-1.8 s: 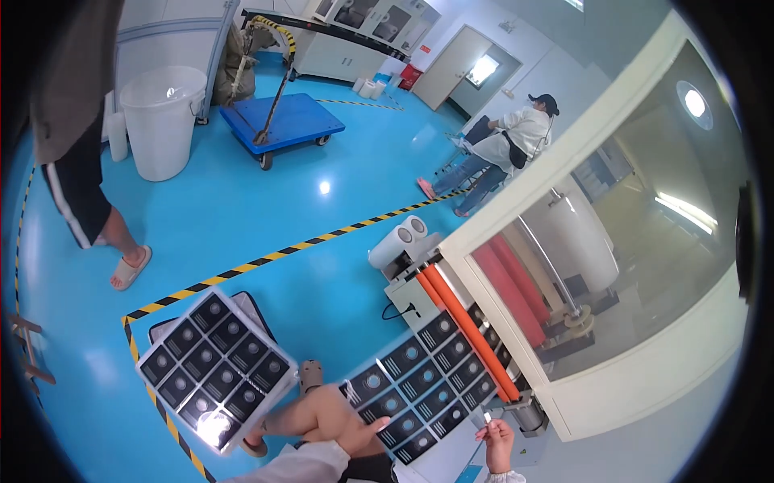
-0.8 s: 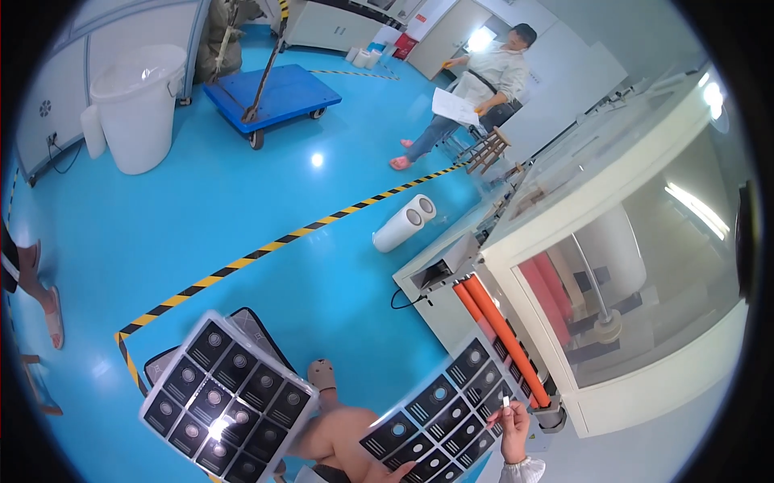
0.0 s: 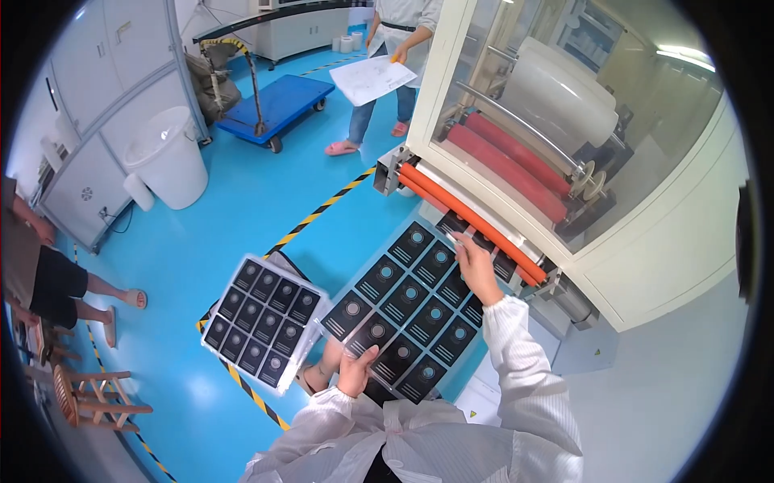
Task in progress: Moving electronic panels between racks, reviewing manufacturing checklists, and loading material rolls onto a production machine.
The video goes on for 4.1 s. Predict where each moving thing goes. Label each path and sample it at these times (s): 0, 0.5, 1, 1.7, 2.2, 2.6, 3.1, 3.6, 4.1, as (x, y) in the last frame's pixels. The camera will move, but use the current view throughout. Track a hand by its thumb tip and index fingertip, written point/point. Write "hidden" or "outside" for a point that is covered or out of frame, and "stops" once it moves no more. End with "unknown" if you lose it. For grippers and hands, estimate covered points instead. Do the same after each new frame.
laminated sheet of twelve black panels: (405, 312) (398, 322) (402, 330) (407, 329) (405, 330) (354, 339) (308, 285) (251, 268) (262, 319)
small craft knife: (452, 238) (413, 224) (420, 239) (458, 283) (487, 309) (481, 313) (457, 283) (456, 298) (450, 310)
left hand: (376, 350)/(367, 330) (368, 355)/(360, 337) (362, 361)/(348, 338) (359, 365)/(342, 340) (354, 368)/(336, 344) (321, 359)/(307, 340) (280, 280)/(262, 257) (220, 282)/(209, 266) (228, 347)/(216, 347)
right hand: (460, 248)/(457, 239) (422, 233)/(416, 226) (431, 241)/(421, 237) (472, 288)/(462, 282) (497, 319)/(489, 312) (487, 319)/(485, 321) (463, 287)/(461, 285) (463, 306)/(457, 303) (458, 320)/(451, 315)

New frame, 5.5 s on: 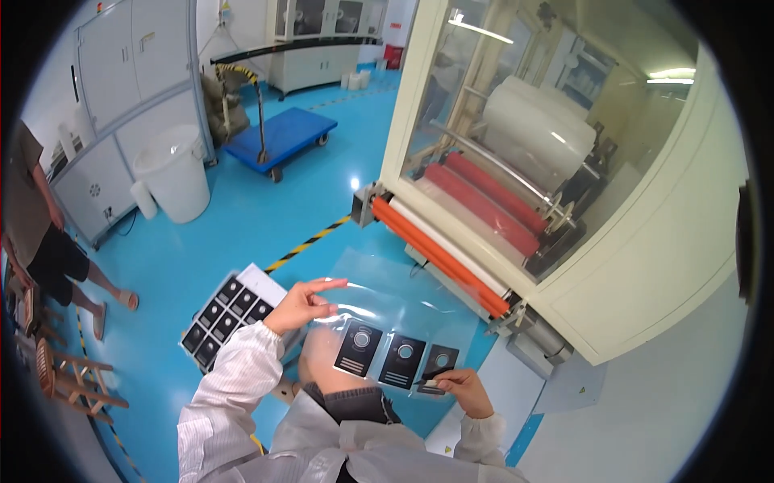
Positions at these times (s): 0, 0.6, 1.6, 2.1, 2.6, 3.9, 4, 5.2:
laminated strip of three black panels: (402, 360) (363, 315) (352, 320) (349, 324) (350, 314) (339, 306) (339, 308) (336, 332)
small craft knife: (432, 382) (428, 314) (376, 253) (375, 257) (377, 270) (376, 277) (375, 276) (365, 271)
left hand: (333, 308)/(347, 284) (341, 257)/(381, 247) (346, 257)/(396, 235) (340, 246)/(404, 234) (342, 226)/(414, 220) (334, 209)/(422, 195) (332, 209)/(420, 196) (314, 213)/(431, 197)
right hand: (439, 383)/(433, 381) (436, 327)/(433, 323) (387, 275)/(388, 260) (384, 275)/(384, 263) (388, 288)/(389, 278) (386, 289)/(385, 279) (387, 289)/(385, 279) (376, 284)/(375, 280)

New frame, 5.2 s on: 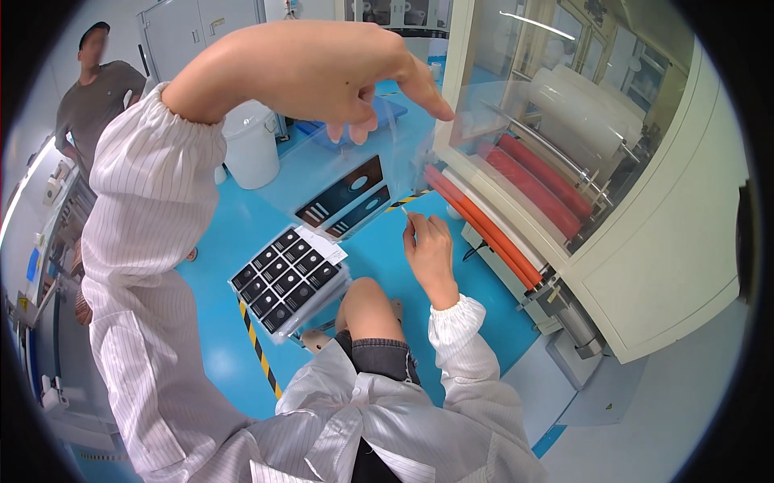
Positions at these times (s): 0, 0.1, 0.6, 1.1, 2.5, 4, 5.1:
laminated strip of three black panels: (354, 208) (351, 209) (381, 259) (369, 259) (301, 281) (312, 284) hidden
small craft knife: (405, 213) (408, 224) (495, 358) (561, 304) hidden hidden hidden
printed process sheet with drawing: (322, 244) (322, 244) (322, 244) (322, 244) (322, 244) (317, 233) (345, 269)
left hand: (346, 108)/(431, 109) (344, 95)/(431, 94) (352, 178)/(411, 180) (298, 179)/(354, 164) (261, 231)/(283, 207) (320, 231)/(322, 228) (359, 202)/(368, 194)
right hand: (413, 226)/(413, 222) (415, 234)/(416, 234) (501, 364)/(495, 359) (560, 310)/(543, 316) (454, 326)/(453, 325) (463, 336)/(466, 333) (404, 230)/(400, 232)

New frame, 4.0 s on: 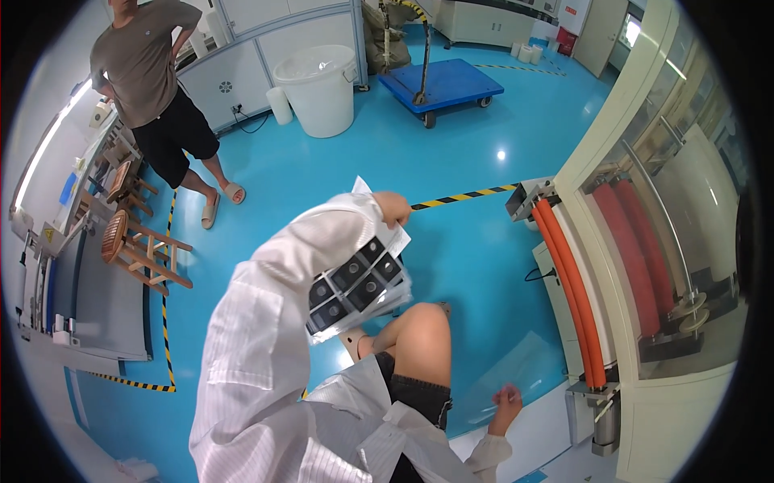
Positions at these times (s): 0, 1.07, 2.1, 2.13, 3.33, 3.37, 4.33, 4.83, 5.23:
printed process sheet with drawing: (385, 227) (412, 323) (480, 278) (479, 278) (472, 277) (472, 277) (468, 277) (453, 276) (226, 285)
clear plastic film offcut: (505, 378) hidden (467, 394) (468, 394) (469, 394) (469, 394) (466, 396) (462, 398) (392, 356)
left hand: (389, 229)/(392, 226) (467, 276)/(482, 262) (374, 267)/(383, 257) (373, 267)/(381, 257) (363, 266)/(370, 256) (363, 266)/(370, 256) (362, 269)/(370, 259) (346, 251)/(358, 246) (240, 328)/(243, 329)
right hand: (504, 388)/(508, 384) (509, 323)/(499, 311) (549, 340)/(535, 342) (548, 339)/(534, 342) (540, 339)/(527, 343) (539, 339)/(527, 342) (531, 342)/(516, 351) (525, 347)/(511, 343) (392, 315)/(392, 295)

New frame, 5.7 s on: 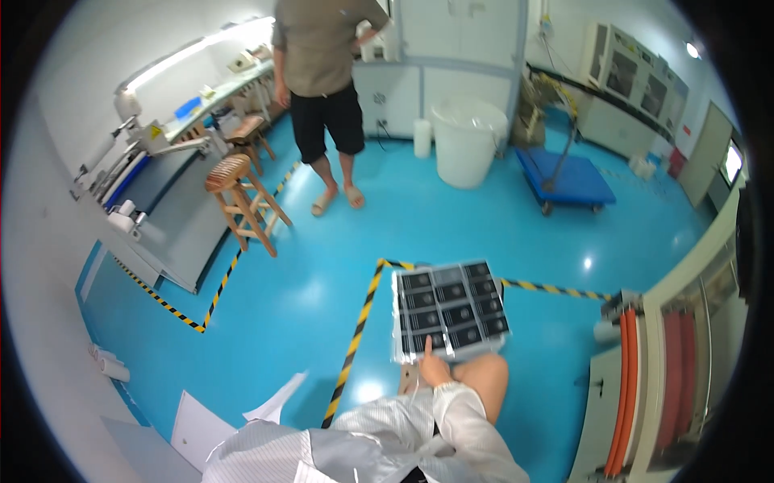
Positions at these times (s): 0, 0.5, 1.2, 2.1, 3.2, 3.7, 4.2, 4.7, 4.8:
printed process sheet with drawing: (276, 400) (313, 361) (274, 357) (347, 264) (518, 337) (518, 380) (543, 387) stops
clear plastic film offcut: hidden hidden hidden (452, 398) (502, 455) hidden hidden hidden hidden
left hand: (262, 384)/(263, 385) (269, 372)/(267, 370) (273, 373)/(275, 374) (389, 277)/(412, 272) (522, 379)/(538, 413) (498, 409)/(509, 437) (470, 372)/(481, 387) (486, 390)/(496, 361) (485, 390)/(495, 360)
right hand: (419, 360)/(433, 336) (416, 359)/(428, 339) (411, 357)/(427, 335) (455, 363)/(443, 362) (563, 424)/(548, 416) (563, 452)/(541, 430) (568, 417)/(565, 408) stops

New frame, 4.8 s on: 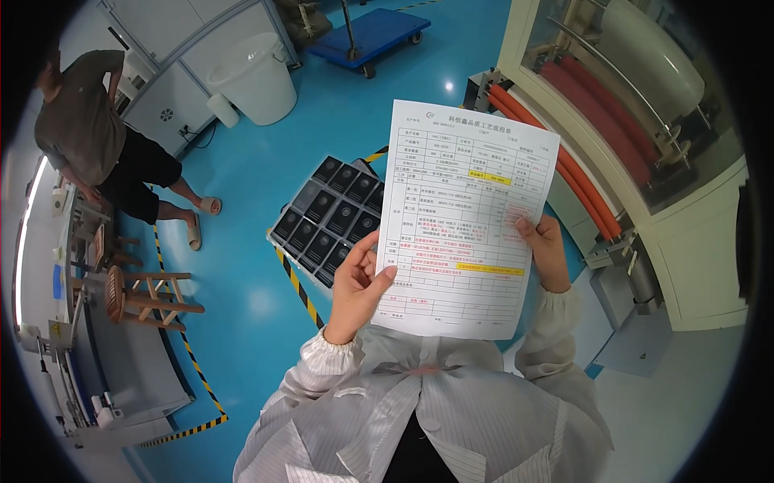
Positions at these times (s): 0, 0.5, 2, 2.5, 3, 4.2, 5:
printed process sheet with drawing: (463, 220) (462, 222) (446, 227) (438, 222) (437, 219) (443, 214) (445, 215)
left hand: (397, 268)/(383, 233) (394, 269)/(380, 233) (374, 273)/(361, 240) (371, 272)/(355, 240) (371, 271)/(355, 239) (374, 271)/(360, 239) (376, 271)/(362, 240)
right hand: (518, 221)/(508, 220) (519, 224)/(507, 222) (515, 225)/(503, 227) (517, 237)/(504, 244) (512, 256)/(507, 265) stops

